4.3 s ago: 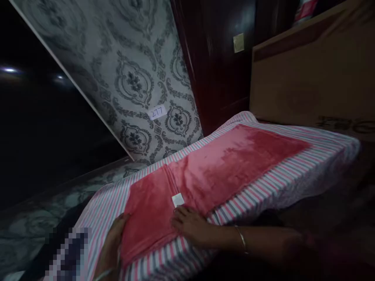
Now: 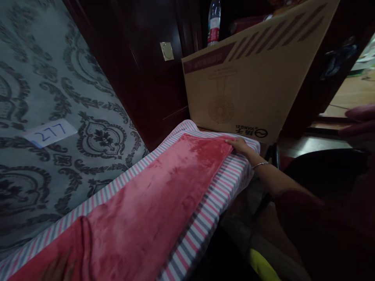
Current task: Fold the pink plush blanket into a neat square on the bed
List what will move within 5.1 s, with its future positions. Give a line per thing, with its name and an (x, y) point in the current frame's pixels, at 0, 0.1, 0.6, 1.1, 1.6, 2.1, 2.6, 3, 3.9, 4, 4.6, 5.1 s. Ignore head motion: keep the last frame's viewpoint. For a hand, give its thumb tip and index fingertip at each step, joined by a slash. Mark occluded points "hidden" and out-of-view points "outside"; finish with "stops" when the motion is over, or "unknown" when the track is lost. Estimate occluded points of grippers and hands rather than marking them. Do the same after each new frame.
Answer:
pink plush blanket: (149, 207) (150, 206) (169, 189) (190, 176) (196, 169) (196, 172) (191, 177) (192, 175) (158, 199) (153, 205) (154, 205) (165, 197)
right hand: (222, 141)/(230, 146) (222, 144)/(233, 147) (229, 140)/(234, 147) (228, 140)/(235, 148) (228, 141)/(231, 146) (228, 144)/(230, 144) (229, 145)/(228, 143) stops

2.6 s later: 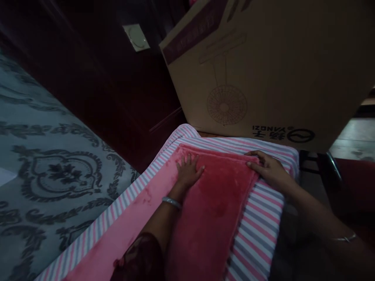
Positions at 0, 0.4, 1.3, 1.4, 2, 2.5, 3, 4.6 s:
pink plush blanket: (193, 219) (194, 213) (138, 279) outside outside (155, 260) (167, 239) outside
left hand: (205, 168)/(198, 157) (194, 157)/(186, 151) (178, 274)/(168, 233) outside/(171, 246) (128, 235)/(128, 224) (132, 198)/(135, 199) (144, 184)/(144, 192) outside
right hand: (246, 163)/(244, 157) (245, 163)/(243, 158) (246, 167)/(247, 162) (247, 167)/(247, 161) (246, 167)/(248, 168) (246, 166)/(249, 166) (246, 164)/(248, 165) (200, 164)/(197, 158)

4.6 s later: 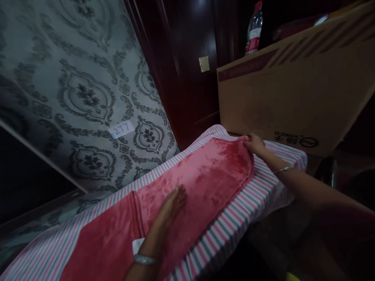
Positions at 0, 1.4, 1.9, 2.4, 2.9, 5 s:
pink plush blanket: (179, 199) (162, 225) (156, 227) (161, 226) (163, 223) (169, 230)
left hand: (177, 188)/(182, 186) (166, 188)/(159, 179) (168, 188)/(161, 177) (189, 204)/(179, 190) (147, 246)/(141, 241) (133, 197)/(133, 192)
right hand: (235, 140)/(233, 137) (198, 236)/(180, 226) (181, 255)/(176, 241) (200, 206)/(195, 193) (200, 205)/(197, 192) (158, 216)/(155, 204)

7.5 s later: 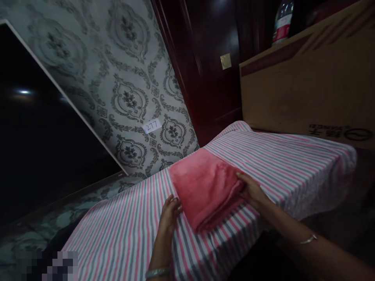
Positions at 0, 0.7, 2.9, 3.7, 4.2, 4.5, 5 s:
pink plush blanket: (205, 187) (210, 183) (177, 218) (176, 218) (176, 222) stops
left hand: (177, 199)/(173, 196) (192, 199)/(190, 197) (133, 241)/(128, 236) (129, 273)/outside (147, 205)/(141, 196) (162, 198)/(155, 192) (163, 201)/(156, 196)
right hand: (235, 174)/(233, 175) (242, 175)/(238, 164) (213, 206)/(219, 210) (210, 210)/(216, 213) (173, 186)/(173, 176) (174, 186)/(177, 179) (177, 188)/(180, 181)

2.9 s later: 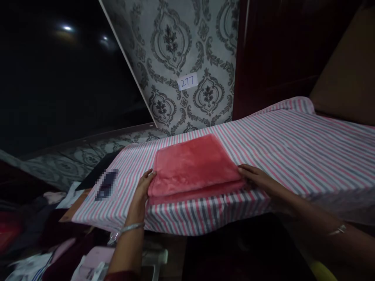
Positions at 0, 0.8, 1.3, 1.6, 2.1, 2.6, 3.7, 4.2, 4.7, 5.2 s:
left hand: (157, 172)/(153, 168) (153, 188)/(153, 193) (171, 151)/(167, 143) (182, 151)/(177, 145) (183, 154)/(176, 148) (175, 154)/(168, 150) (171, 187)/(166, 174) (168, 199)/(163, 181) (151, 202)/(161, 183) (168, 156)/(165, 149)
right hand: (234, 168)/(236, 174) (229, 171)/(232, 176) (197, 143)/(198, 134) (195, 144)/(199, 140) (197, 147)/(201, 142) (198, 148)/(201, 143) (205, 172)/(204, 159) (215, 185)/(210, 168) (237, 183)/(221, 172) (203, 146)/(204, 136)

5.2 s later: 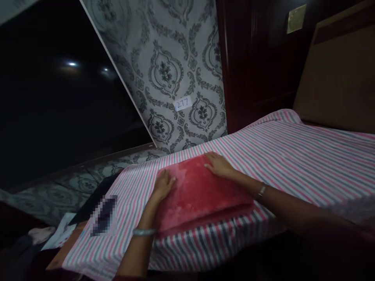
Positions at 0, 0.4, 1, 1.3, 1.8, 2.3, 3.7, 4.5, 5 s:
left hand: (171, 177)/(168, 169) (176, 172)/(171, 168) (175, 171)/(170, 167) (198, 196)/(196, 181) (218, 222)/(215, 205) (216, 224)/(215, 204) (191, 189)/(185, 178) (226, 207)/(229, 198) (230, 209)/(232, 201)
right hand: (206, 163)/(205, 153) (201, 161)/(205, 159) (202, 161)/(205, 159) (197, 166)/(194, 161) (189, 172)/(184, 166) (190, 171)/(186, 163) (210, 175)/(204, 168) (214, 157)/(206, 151) (212, 155)/(209, 156)

